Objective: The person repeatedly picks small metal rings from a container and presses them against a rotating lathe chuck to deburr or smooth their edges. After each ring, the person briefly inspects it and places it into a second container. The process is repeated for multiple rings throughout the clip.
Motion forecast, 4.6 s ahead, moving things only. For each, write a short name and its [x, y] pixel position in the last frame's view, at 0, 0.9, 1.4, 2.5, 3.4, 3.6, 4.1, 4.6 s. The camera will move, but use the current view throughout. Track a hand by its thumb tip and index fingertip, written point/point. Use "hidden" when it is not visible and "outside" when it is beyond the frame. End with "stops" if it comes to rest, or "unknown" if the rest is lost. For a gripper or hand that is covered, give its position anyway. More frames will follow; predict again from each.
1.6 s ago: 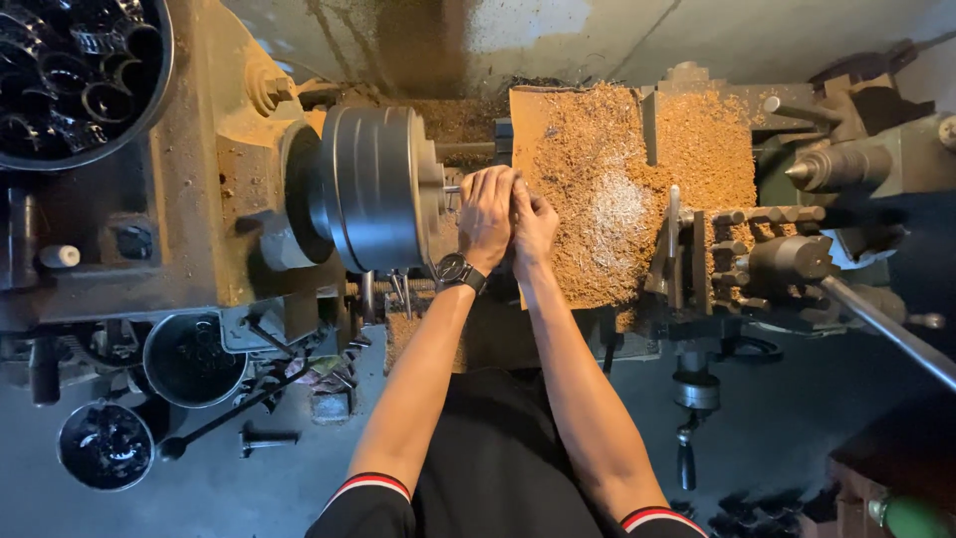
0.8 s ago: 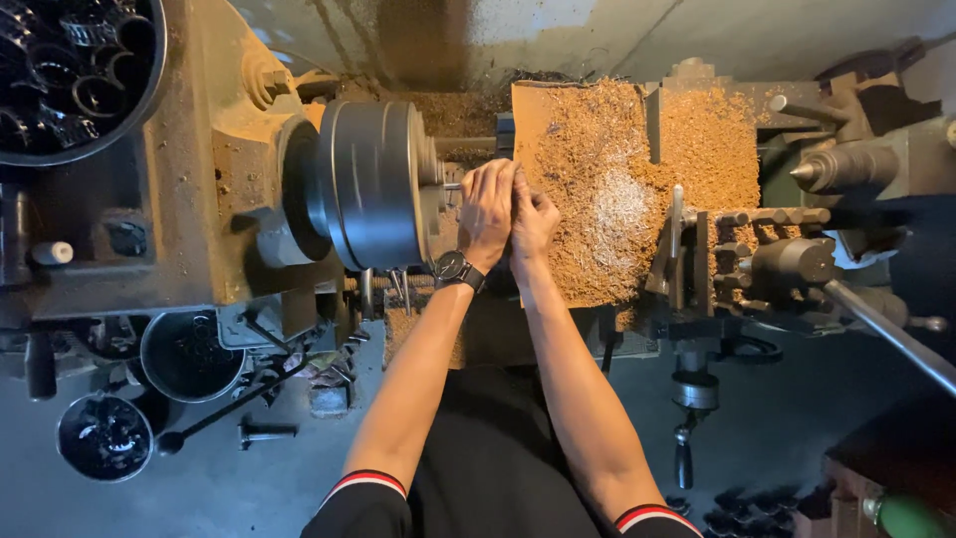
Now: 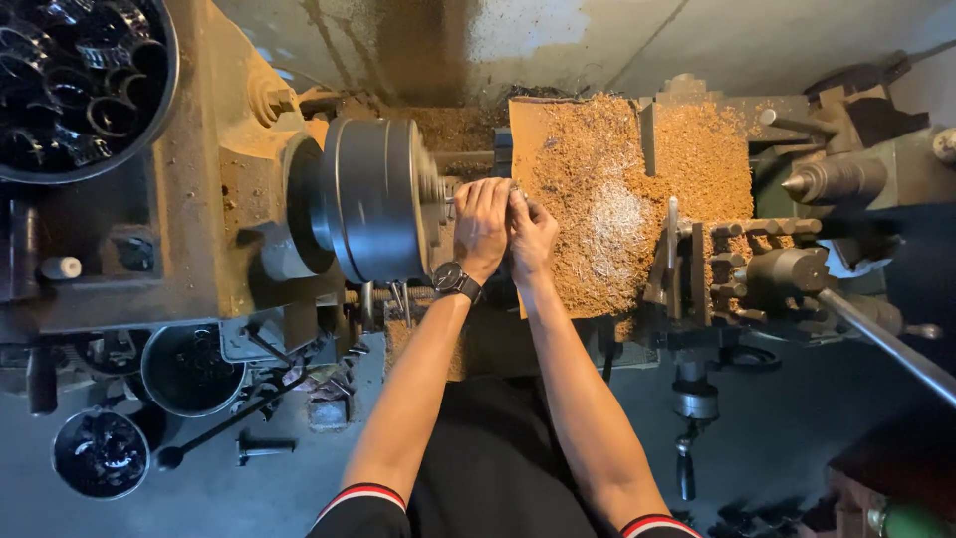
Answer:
small metal ring: [515, 188] [515, 188] [514, 189] [514, 185] [517, 196] [568, 227] [574, 281] [560, 291]
left hand: [510, 199]/[508, 178] [509, 198]/[509, 176] [508, 199]/[508, 178] [509, 199]/[511, 178] [511, 206]/[503, 169] [530, 270]/[529, 243] [541, 291]/[547, 273] [548, 303]/[550, 282]
right hand: [517, 196]/[507, 195] [518, 195]/[505, 196] [517, 196]/[508, 195] [518, 192]/[506, 203] [524, 182]/[513, 208] [558, 231]/[566, 218] [560, 290]/[591, 264] [558, 302]/[577, 277]

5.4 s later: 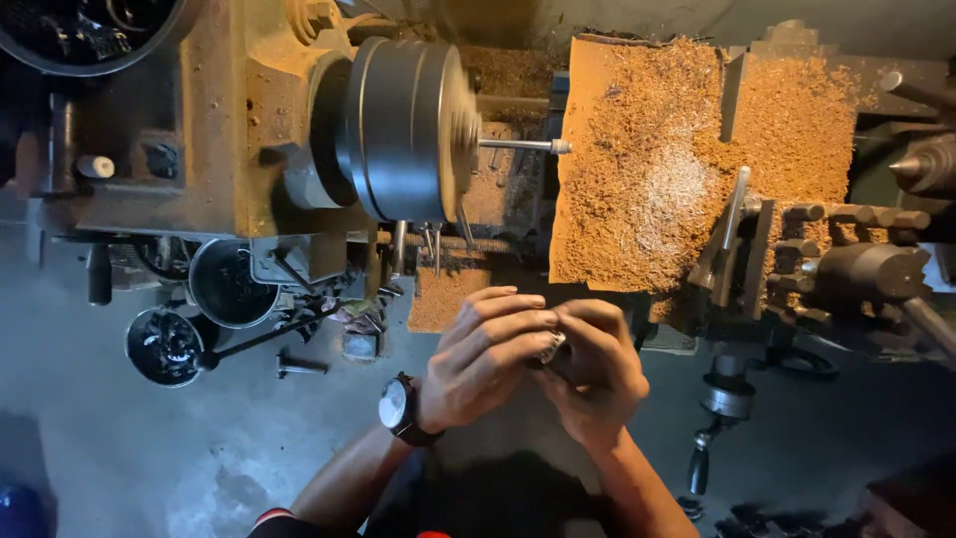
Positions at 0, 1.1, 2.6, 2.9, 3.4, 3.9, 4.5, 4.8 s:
small metal ring: [550, 347] [620, 378] hidden hidden hidden hidden hidden hidden
small metal ring: hidden hidden hidden hidden hidden hidden [571, 280] [634, 205]
left hand: [538, 360]/[543, 333] [596, 387]/[616, 390] [329, 302]/[308, 295] [237, 280]/[214, 281] outside outside [559, 305]/[560, 283] [589, 228]/[583, 186]
right hand: [533, 368]/[564, 318] [595, 383]/[640, 372] [514, 350]/[510, 347] [484, 339]/[483, 333] [507, 288]/[512, 266] [570, 267]/[575, 253] [574, 287]/[570, 264] [634, 211]/[626, 200]

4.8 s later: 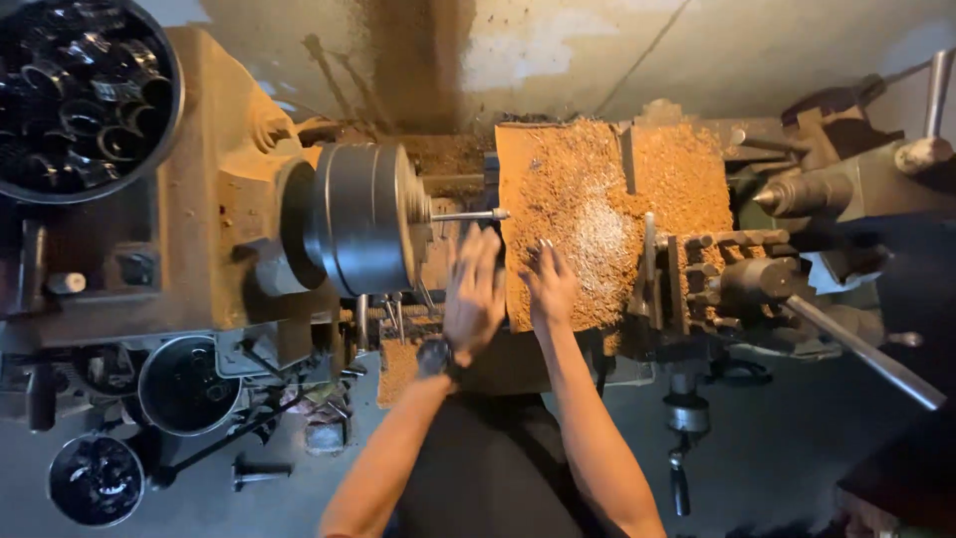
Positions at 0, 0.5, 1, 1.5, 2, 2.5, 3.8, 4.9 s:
small metal ring: [545, 245] [500, 209] [506, 204] stops
left hand: [505, 270]/[493, 235] [486, 224]/[493, 196] [499, 208]/[499, 190] stops
right hand: [546, 250]/[539, 242] [502, 216]/[496, 208] [508, 213]/[501, 210] [511, 211]/[502, 207] [508, 203]/[498, 207] stops

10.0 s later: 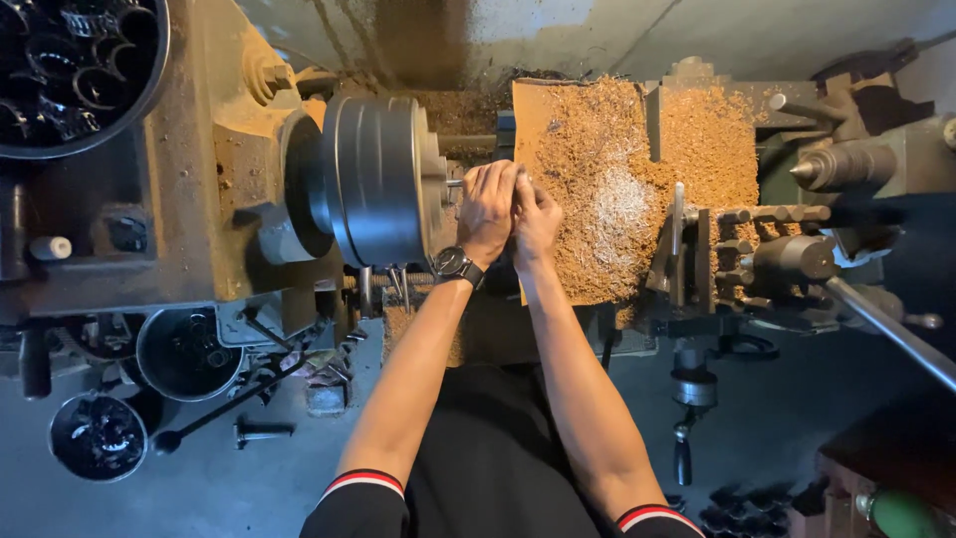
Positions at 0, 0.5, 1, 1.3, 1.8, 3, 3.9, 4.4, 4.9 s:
small metal ring: [521, 172] [523, 168] [520, 169] [520, 173] [521, 172] [520, 174] [564, 253] [546, 252] [547, 211]
left hand: [516, 185]/[518, 162] [518, 183]/[519, 158] [516, 180]/[517, 157] [518, 180]/[516, 161] [516, 182]/[516, 160] [515, 183]/[517, 162] [533, 269]/[535, 255] [526, 261]/[538, 250] [529, 245]/[532, 218]
right hand: [526, 178]/[512, 177] [527, 177]/[514, 180] [524, 172]/[513, 181] [525, 178]/[513, 174] [522, 179]/[510, 181] [525, 175]/[512, 180] [553, 259]/[579, 236] [540, 267]/[560, 235] [546, 218]/[540, 208]

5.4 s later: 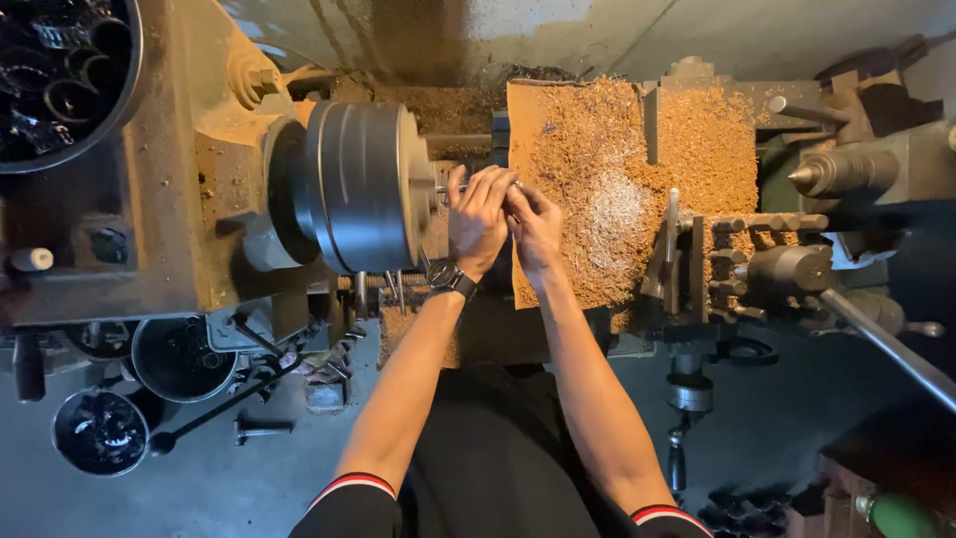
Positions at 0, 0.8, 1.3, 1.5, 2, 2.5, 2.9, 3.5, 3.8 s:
small metal ring: [515, 184] [516, 173] [518, 177] [518, 172] [515, 168] [515, 168] [513, 166] [529, 198] [568, 261]
left hand: [499, 193]/[512, 171] [509, 180]/[509, 159] [511, 183]/[513, 164] [509, 183]/[511, 162] [506, 178]/[508, 158] [509, 182]/[511, 158] [508, 180]/[508, 154] [512, 217]/[507, 182] [536, 271]/[538, 251]
right hand: [513, 189]/[507, 179] [519, 178]/[509, 182] [520, 180]/[506, 183] [518, 178]/[507, 181] [518, 176]/[508, 190] [518, 174]/[508, 180] [518, 172]/[507, 183] [537, 182]/[528, 189] [557, 268]/[589, 246]

